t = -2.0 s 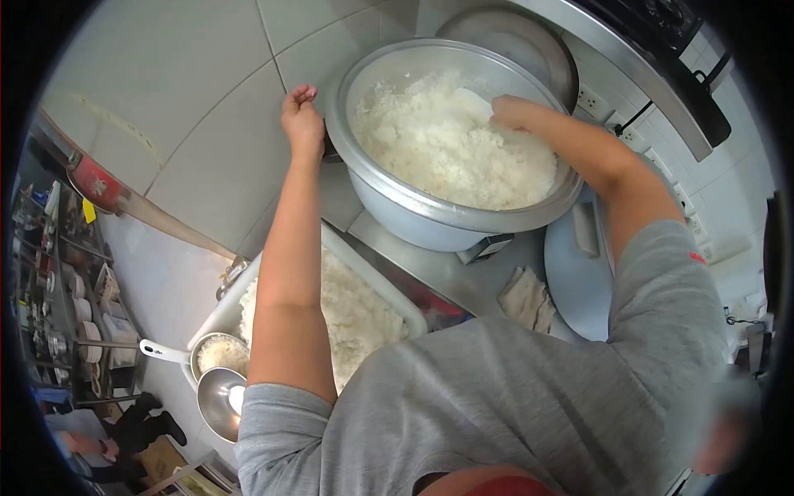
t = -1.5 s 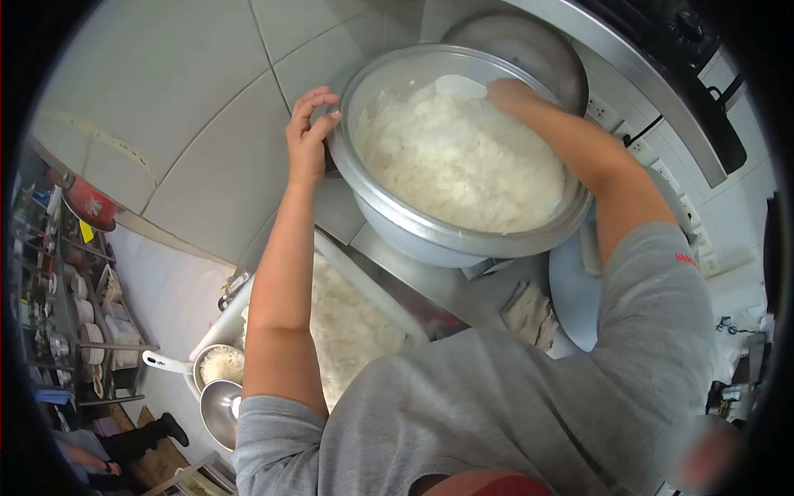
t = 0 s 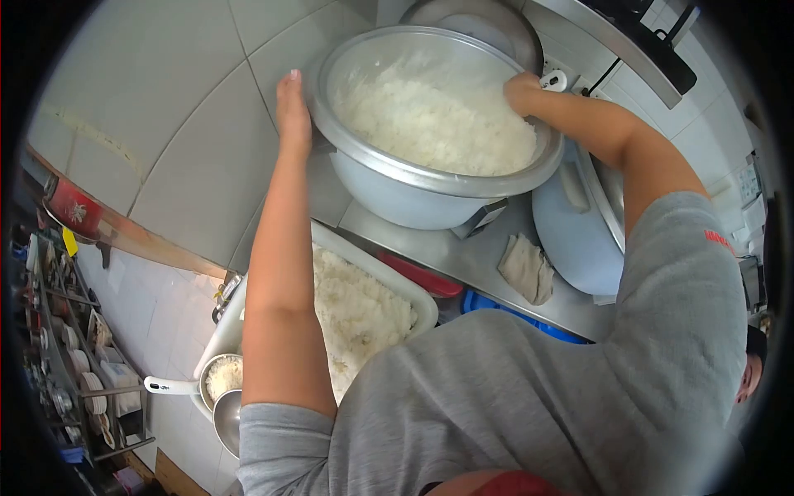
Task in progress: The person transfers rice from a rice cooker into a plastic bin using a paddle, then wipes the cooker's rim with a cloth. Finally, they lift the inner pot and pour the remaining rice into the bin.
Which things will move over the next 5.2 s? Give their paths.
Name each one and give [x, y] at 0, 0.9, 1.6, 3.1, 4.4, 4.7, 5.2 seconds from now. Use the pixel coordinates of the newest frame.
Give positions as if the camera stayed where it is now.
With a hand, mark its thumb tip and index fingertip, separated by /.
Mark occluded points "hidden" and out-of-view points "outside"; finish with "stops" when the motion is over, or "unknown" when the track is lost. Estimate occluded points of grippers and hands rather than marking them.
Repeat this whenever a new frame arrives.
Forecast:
white rice paddle: [536, 92] [497, 83] [515, 92] [487, 91] [470, 65] [396, 124] [370, 319]
left hand: [295, 71]/[294, 71] [293, 75]/[294, 75] [295, 74]/[293, 78] [290, 75]/[294, 77] [257, 96]/[269, 95] [179, 146]/[200, 135] [433, 344]/[439, 333]
right hand: [525, 103]/[521, 98] [499, 83]/[496, 78] [522, 98]/[515, 94] [504, 86]/[500, 83] [509, 84]/[497, 77] [436, 195]/[438, 166] [462, 299]/[470, 291]

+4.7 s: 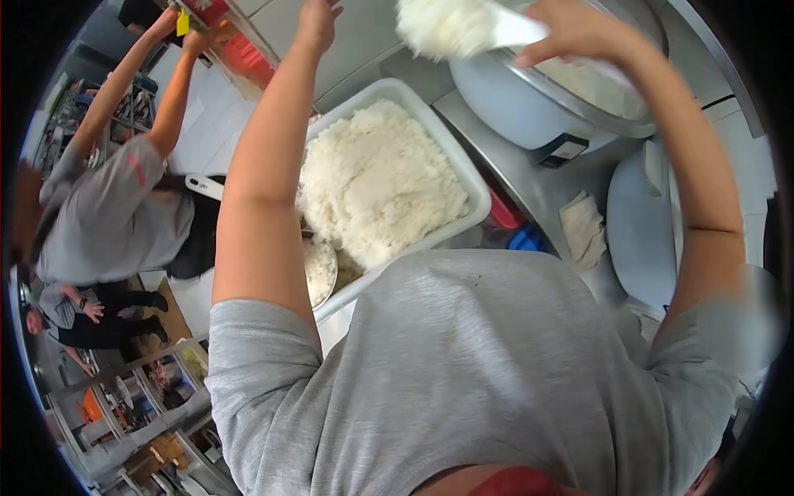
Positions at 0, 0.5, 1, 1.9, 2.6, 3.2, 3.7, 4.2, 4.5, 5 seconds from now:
white rice paddle: [515, 29] [427, 182] [427, 163] stops
metal inner rice pot: [583, 68] [583, 68] [583, 68] [583, 68] [583, 68] [583, 68] [559, 50] [593, 17] [572, 30] [301, 212]
beige cloth: [582, 229] [582, 229] [534, 204] outside outside [431, 4] [428, 0] outside outside [28, 273]
small grey cloth: [644, 319] [644, 319] [644, 319] [644, 319] [622, 314] [677, 72] [658, 76] [700, 83] [701, 66] [604, 66]
left hand: outside [480, 184]/[490, 179] [583, 184]/[577, 180] outside outside outside outside outside unknown
right hand: [528, 57]/[538, 48] [518, 200]/[528, 201] [592, 216]/[590, 218] [667, 300]/[655, 297] [616, 309]/[617, 314] [692, 73]/[707, 87] [646, 59]/[645, 68] unknown

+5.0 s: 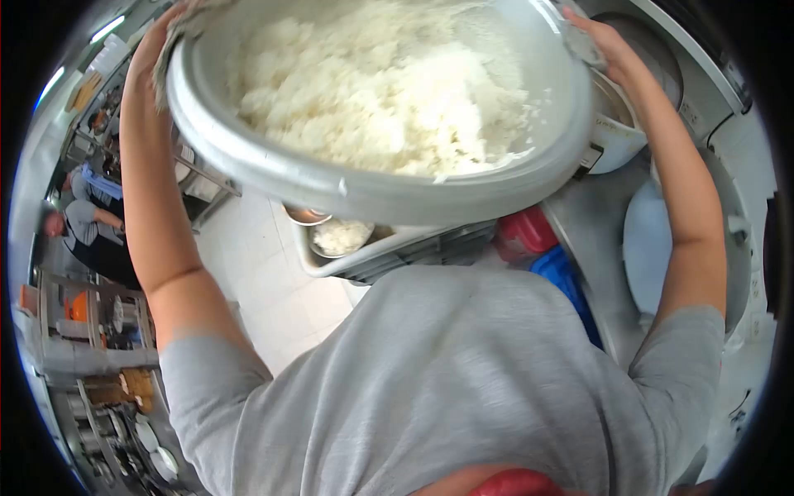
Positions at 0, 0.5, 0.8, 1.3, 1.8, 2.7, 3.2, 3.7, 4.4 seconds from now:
metal inner rice pot: [382, 97] [247, 153] [246, 136] [260, 149] [259, 152] [247, 156] [266, 146] [262, 147] [269, 126]
beige cloth: [177, 37] [113, 164] [136, 149] [161, 143] [163, 144] [159, 147] [167, 145] [163, 143] [151, 119]
small grey cloth: [581, 43] [366, 79] [353, 88] [366, 94] [548, 215] [548, 215] [548, 215] [512, 150] [270, 141]
white plastic bin: [385, 236] [385, 236] [385, 236] [385, 236] [385, 236] [382, 224] [391, 217] stops
left hand: [181, 16]/[204, 9] [116, 148]/[132, 139] [138, 139]/[147, 132] [157, 138]/[167, 132] [160, 137]/[170, 129] [154, 146]/[166, 133] [162, 146]/[172, 133] [159, 142]/[168, 131] [152, 118]/[163, 104]
right hand: [564, 14]/[559, 28] [364, 56]/[367, 68] [348, 61]/[351, 66] [374, 80]/[395, 77] [529, 191]/[553, 195] [480, 271]/[500, 267] [425, 92]/[446, 91] [579, 137]/[577, 133] [413, 27]/[407, 31]

